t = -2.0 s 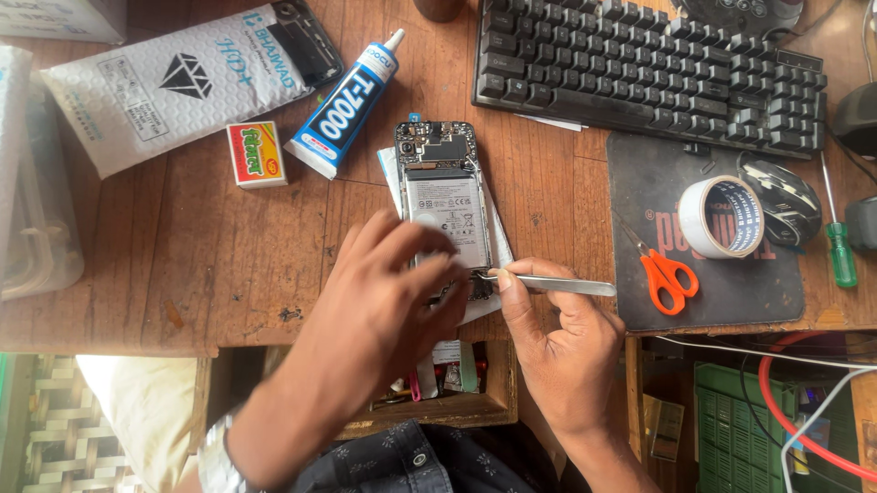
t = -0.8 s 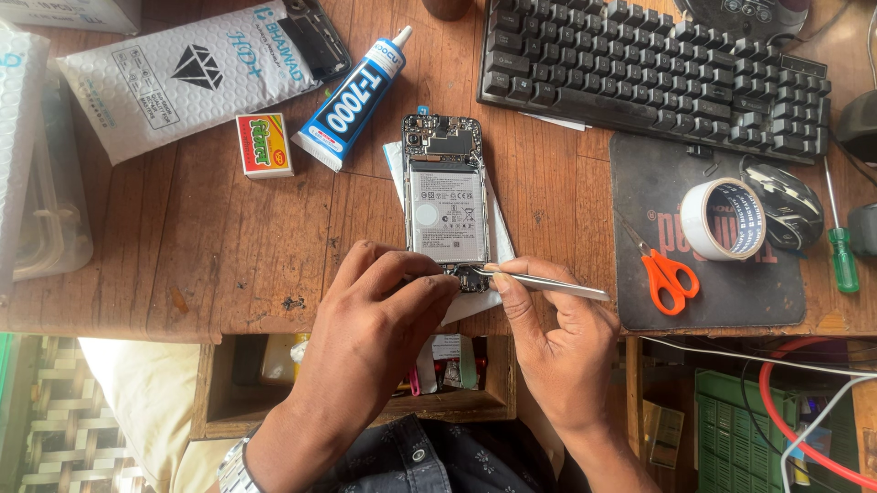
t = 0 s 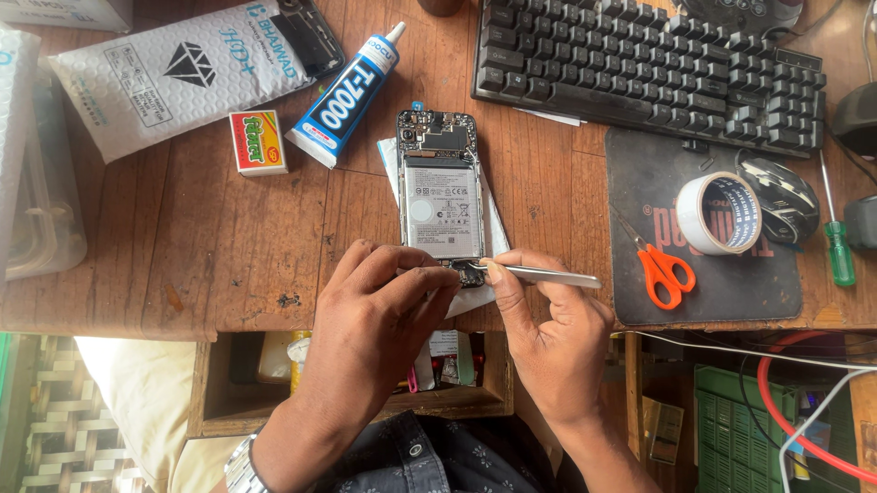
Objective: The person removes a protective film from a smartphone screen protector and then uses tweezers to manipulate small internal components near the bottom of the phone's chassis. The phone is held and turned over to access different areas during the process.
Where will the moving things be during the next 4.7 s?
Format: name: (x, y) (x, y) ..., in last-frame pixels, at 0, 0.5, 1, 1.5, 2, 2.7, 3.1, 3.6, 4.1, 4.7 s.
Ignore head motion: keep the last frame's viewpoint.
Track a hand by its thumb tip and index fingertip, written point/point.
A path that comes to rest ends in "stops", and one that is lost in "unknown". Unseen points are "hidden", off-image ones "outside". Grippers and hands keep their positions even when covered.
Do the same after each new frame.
metal tweezers: (537, 274) (542, 249) (545, 258) (547, 253) (552, 257) (550, 270) (567, 278) (551, 284) stops
left hand: (445, 297)/(451, 276) (432, 306)/(452, 273) (422, 319)/(454, 270) (418, 318)/(454, 269) (421, 313)/(454, 266) (421, 320)/(454, 267) (422, 325)/(455, 277) (425, 315)/(454, 273) (430, 311)/(453, 274) (427, 321)/(460, 274)
right hand: (494, 273)/(499, 258) (497, 258)/(502, 250) (499, 261)/(504, 250) (502, 258)/(508, 250) (508, 262)/(509, 253) (507, 273)/(508, 258) (523, 280)/(525, 259) (508, 291)/(509, 263) (503, 290)/(506, 268) (511, 289)/(514, 266)

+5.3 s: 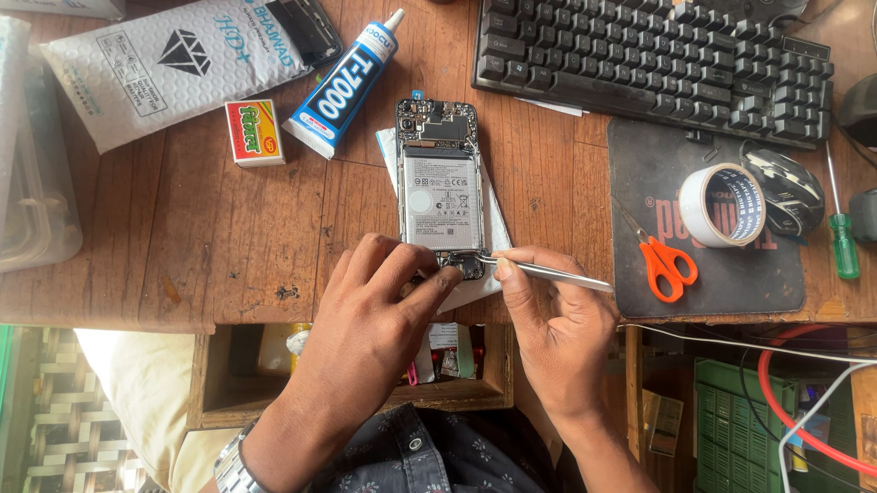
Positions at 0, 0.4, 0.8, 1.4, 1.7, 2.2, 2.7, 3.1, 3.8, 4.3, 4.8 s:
left hand: (423, 313)/(456, 272) (442, 300)/(452, 272) (468, 259)/(454, 229) (463, 246)/(447, 227) (461, 247)/(448, 220) (463, 245)/(448, 222) (468, 254)/(452, 241) (467, 244)/(460, 236) (470, 247)/(461, 237) (460, 245)/(467, 234) (453, 248)/(460, 234)

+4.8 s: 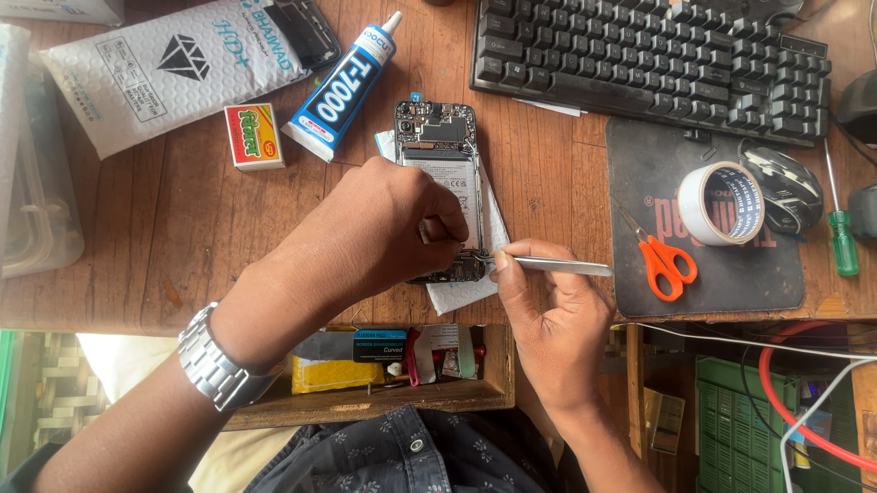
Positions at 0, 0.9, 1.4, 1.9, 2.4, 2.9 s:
metal tweezers: (547, 264) (540, 270) (540, 268) (540, 265) (535, 260) (530, 258)
left hand: (447, 249)/(454, 235) (446, 245)/(453, 233) (446, 246)/(454, 233) (457, 260)/(447, 238) (431, 276)/(434, 249) (432, 284)/(426, 253)
right hand: (501, 262)/(505, 250) (500, 275)/(503, 254) (501, 272)/(503, 251) (498, 267)/(501, 249) (491, 265)/(493, 246) (486, 263)/(488, 245)

